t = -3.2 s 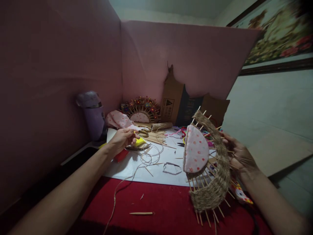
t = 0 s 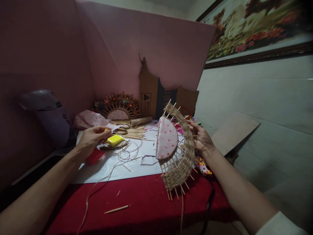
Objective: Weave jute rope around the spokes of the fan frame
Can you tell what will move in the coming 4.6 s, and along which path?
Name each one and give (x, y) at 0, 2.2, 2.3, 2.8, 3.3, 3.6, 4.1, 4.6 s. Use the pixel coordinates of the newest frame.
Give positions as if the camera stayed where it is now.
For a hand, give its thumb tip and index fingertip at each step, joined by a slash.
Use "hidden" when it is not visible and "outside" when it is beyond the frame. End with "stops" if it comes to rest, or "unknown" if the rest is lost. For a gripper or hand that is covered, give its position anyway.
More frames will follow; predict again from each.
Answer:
woven semicircular fan frame with dotted pink center: (176, 150) (167, 152) (167, 152) (161, 151) (159, 151) (157, 150) stops
jute rope strand: (182, 208) hidden hidden hidden hidden (181, 130) (186, 131) (187, 136)
small yellow tool: (106, 133) (103, 144) stops
left hand: (112, 133)/(111, 130) (109, 130)/(111, 129) (112, 127)/(113, 124) (155, 113)/(157, 114) (158, 120)/(158, 122) stops
right hand: (190, 123)/(187, 121) (186, 120)/(181, 120) (186, 119)/(181, 120) (179, 117)/(173, 119) (183, 112)/(169, 122) (183, 111)/(172, 122) (184, 121)/(180, 125) (183, 127)/(180, 129)

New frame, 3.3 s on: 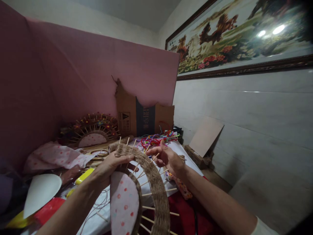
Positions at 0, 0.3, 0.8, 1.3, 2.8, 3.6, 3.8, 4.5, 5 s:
jute rope strand: hidden (160, 164) (165, 164) (166, 170) (174, 168) (176, 168) (176, 168) (177, 168) (177, 174)
left hand: (135, 157)/(136, 155) (135, 159)/(136, 156) (135, 157)/(135, 156) (136, 158)/(136, 157) (135, 160)/(135, 156) (137, 162)/(135, 159) stops
right hand: (160, 142)/(148, 153) (159, 143)/(150, 154) (161, 153)/(158, 156) (161, 161)/(158, 162) (173, 154)/(171, 156) (175, 156)/(174, 158) (176, 155)/(174, 157) (175, 156)/(176, 160) (173, 162)/(174, 165)

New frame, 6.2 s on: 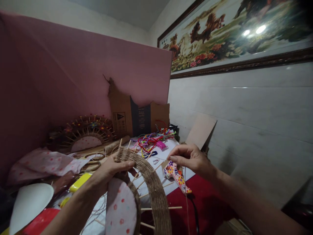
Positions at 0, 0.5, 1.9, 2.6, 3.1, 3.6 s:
woven semicircular fan frame with dotted pink center: (137, 195) (137, 195) (137, 192) (136, 187) hidden hidden
jute rope strand: (184, 175) (181, 186) (184, 193) (187, 197) (186, 198) (188, 201)
left hand: (136, 163)/(135, 161) (136, 163)/(136, 160) (133, 157)/(130, 154) (126, 154)/(125, 151) unknown
right hand: (171, 158)/(169, 160) (167, 167)/(166, 172) (167, 176)/(165, 178) (170, 179)/(167, 180) (168, 181)/(165, 178) (172, 183)/(168, 183)

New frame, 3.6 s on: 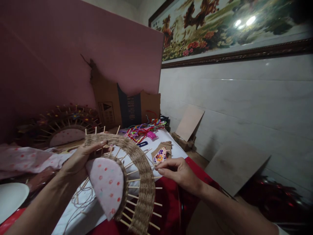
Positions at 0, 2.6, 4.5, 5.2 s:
woven semicircular fan frame with dotted pink center: hidden (120, 162) hidden (114, 151)
jute rope strand: (174, 185) (175, 196) (179, 208) (177, 212)
right hand: (160, 171)/(156, 171) (163, 181)/(155, 177) (166, 184)/(160, 181) (161, 184)/(158, 179)

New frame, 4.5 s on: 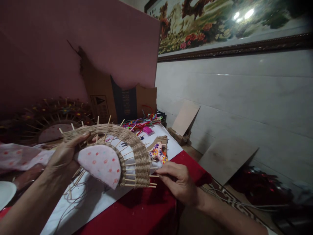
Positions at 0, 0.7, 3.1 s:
jute rope strand: (174, 199) (172, 203) (172, 216)
right hand: (161, 176)/(156, 175) (156, 177)/(153, 173) (159, 183)/(157, 186)

